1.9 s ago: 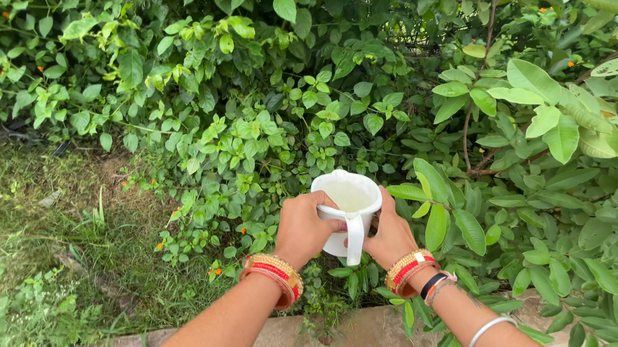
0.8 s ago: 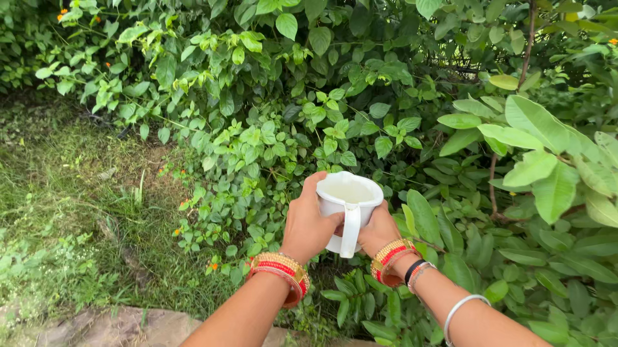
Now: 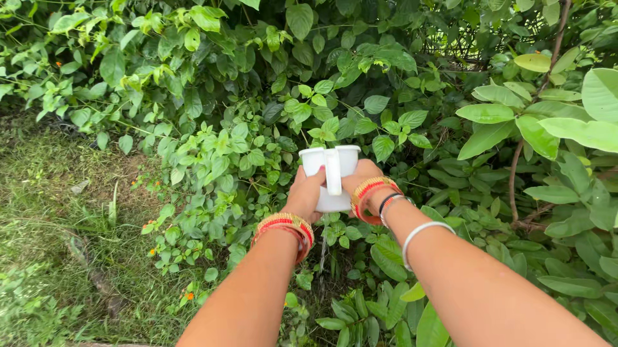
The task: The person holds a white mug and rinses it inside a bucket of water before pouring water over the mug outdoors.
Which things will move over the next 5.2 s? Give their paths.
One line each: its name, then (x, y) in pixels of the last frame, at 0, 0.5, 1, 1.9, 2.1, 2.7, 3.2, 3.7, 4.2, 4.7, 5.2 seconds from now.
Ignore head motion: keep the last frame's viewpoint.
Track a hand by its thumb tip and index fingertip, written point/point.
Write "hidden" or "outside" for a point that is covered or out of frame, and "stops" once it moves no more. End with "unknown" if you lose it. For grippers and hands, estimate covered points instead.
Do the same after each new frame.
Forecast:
white plastic mug: (330, 176) (334, 154) (337, 172) (335, 174) (335, 183) (332, 165) (334, 183) (336, 177) (327, 182) (326, 198) (322, 177)
left hand: (324, 165)/(321, 162) (325, 150)/(317, 146) (331, 172)/(314, 160) (327, 177)/(308, 166) (327, 187)/(308, 178) (325, 178)/(304, 162) (327, 198)/(306, 179) (333, 191)/(309, 173) (325, 197)/(298, 178) (323, 212)/(300, 196) (304, 198)/(298, 176)
right hand: (327, 180)/(341, 180) (328, 159)/(343, 153) (334, 182)/(349, 170) (328, 185)/(349, 165) (332, 195)/(346, 177) (332, 181)/(345, 164) (335, 201)/(348, 179) (338, 190)/(345, 181) (337, 201)/(348, 168) (331, 211)/(335, 200) (330, 197)/(339, 167)

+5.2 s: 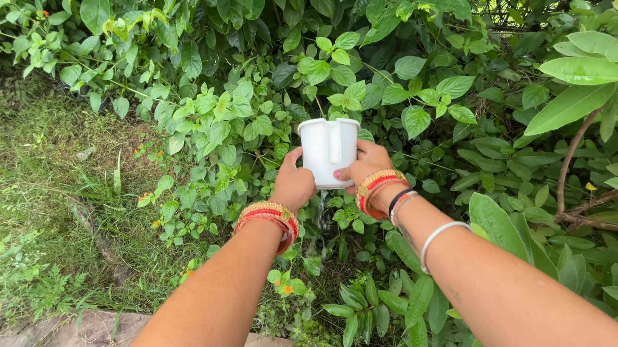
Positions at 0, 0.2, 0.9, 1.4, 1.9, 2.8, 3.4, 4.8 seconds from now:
white plastic mug: (328, 153) (328, 171) (320, 181) (319, 178) (312, 202) (325, 192) (321, 168) (358, 218)
left hand: (307, 177)/(302, 151) (306, 197)/(298, 168) (303, 205)/(292, 178) (306, 202)/(293, 174) (298, 230)/(285, 201) (311, 218)/(297, 187) (311, 193)/(297, 166) (352, 316)/(302, 219)
right hand: (336, 177)/(349, 143) (336, 196)/(351, 161) (327, 191)/(332, 181) (334, 189)/(342, 167) (323, 208)/(328, 197) (343, 201)/(349, 182) (338, 175)/(341, 159) (400, 242)/(400, 178)

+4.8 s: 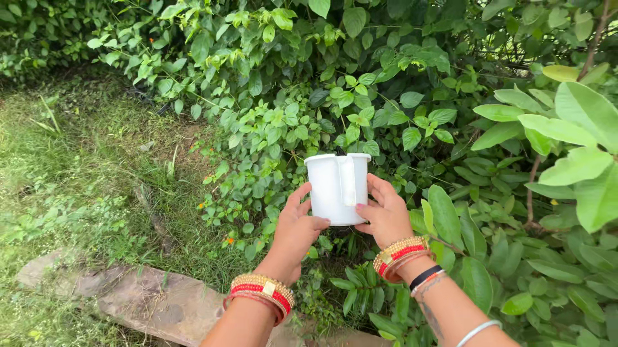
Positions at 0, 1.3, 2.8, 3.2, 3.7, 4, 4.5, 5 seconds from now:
white plastic mug: (338, 189) (364, 215) (349, 141) (335, 135) (332, 132) (331, 133) (331, 140) (328, 138)
left hand: (325, 223)/(311, 185) (339, 232)/(333, 202) (334, 156)/(333, 138) (325, 145)/(321, 132) (324, 138)/(321, 131) (325, 140)/(319, 132) (323, 150)/(320, 140) (324, 150)/(316, 140)
right hand: (359, 206)/(367, 176) (385, 243)/(400, 212) (358, 156)/(372, 141) (343, 145)/(353, 134) (339, 135)/(347, 131) (337, 136)/(347, 132) (335, 151)/(347, 142) (327, 148)/(337, 143)

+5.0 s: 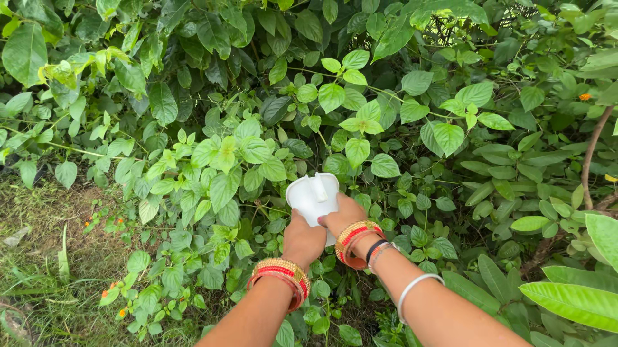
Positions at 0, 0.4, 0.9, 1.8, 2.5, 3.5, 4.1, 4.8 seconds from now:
white plastic mug: (314, 200) (310, 191) (322, 208) (315, 181) (324, 201) (318, 197) (292, 209) outside
left hand: (319, 229)/(291, 209) (325, 220)/(295, 191) (334, 251)/(302, 203) (323, 209)/(298, 176) (328, 241)/(305, 197) (328, 220)/(300, 196) (296, 259)/(251, 222) outside
right hand: (321, 221)/(330, 203) (317, 210)/(331, 196) (328, 230)/(349, 199) (322, 192)/(336, 173) (335, 219)/(349, 190) (325, 210)/(341, 187) (312, 242)/(339, 179) outside/(147, 343)

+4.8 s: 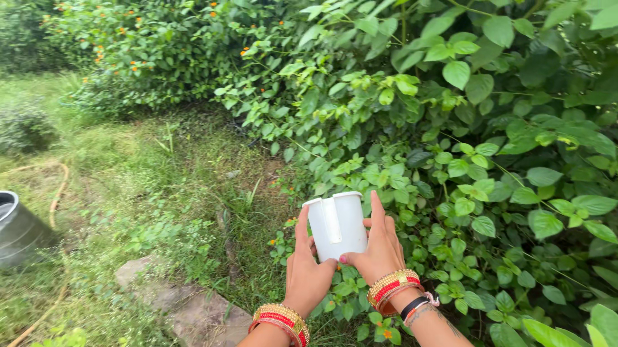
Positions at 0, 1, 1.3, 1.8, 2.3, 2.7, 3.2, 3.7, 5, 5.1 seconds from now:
white plastic mug: (337, 226) (149, 313) outside outside outside outside outside outside outside outside
left hand: (330, 263)/(301, 206) outside/(90, 324) outside outside outside outside outside outside outside outside
right hand: (342, 263)/(378, 190) outside/(225, 247) outside/(108, 303) outside outside outside outside outside outside outside

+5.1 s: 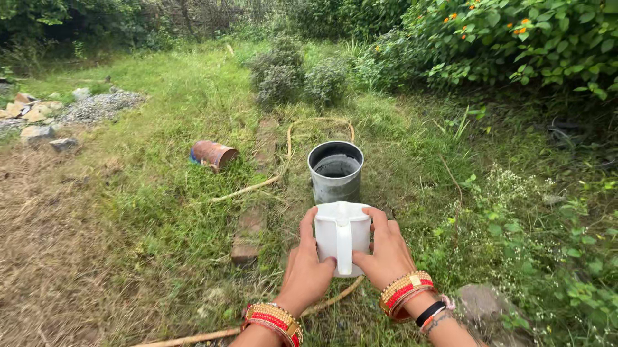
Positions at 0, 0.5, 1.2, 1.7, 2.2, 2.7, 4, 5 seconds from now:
white plastic mug: (342, 238) (348, 198) (343, 151) (341, 127) (349, 122) (351, 120) (336, 191) (344, 220)
left hand: (330, 259)/(310, 204) (339, 215)/(322, 176) (334, 161)/(327, 133) (331, 135)/(328, 112) (341, 128)/(336, 110) (347, 127)/(338, 112) (330, 183)/(327, 172) (332, 188)/(326, 179)
right hand: (355, 256)/(368, 208) (361, 211)/(366, 181) (352, 163)/(359, 141) (347, 137)/(356, 124) (354, 130)/(360, 119) (358, 127)/(360, 118) (339, 197)/(341, 194) (338, 220)/(338, 220)

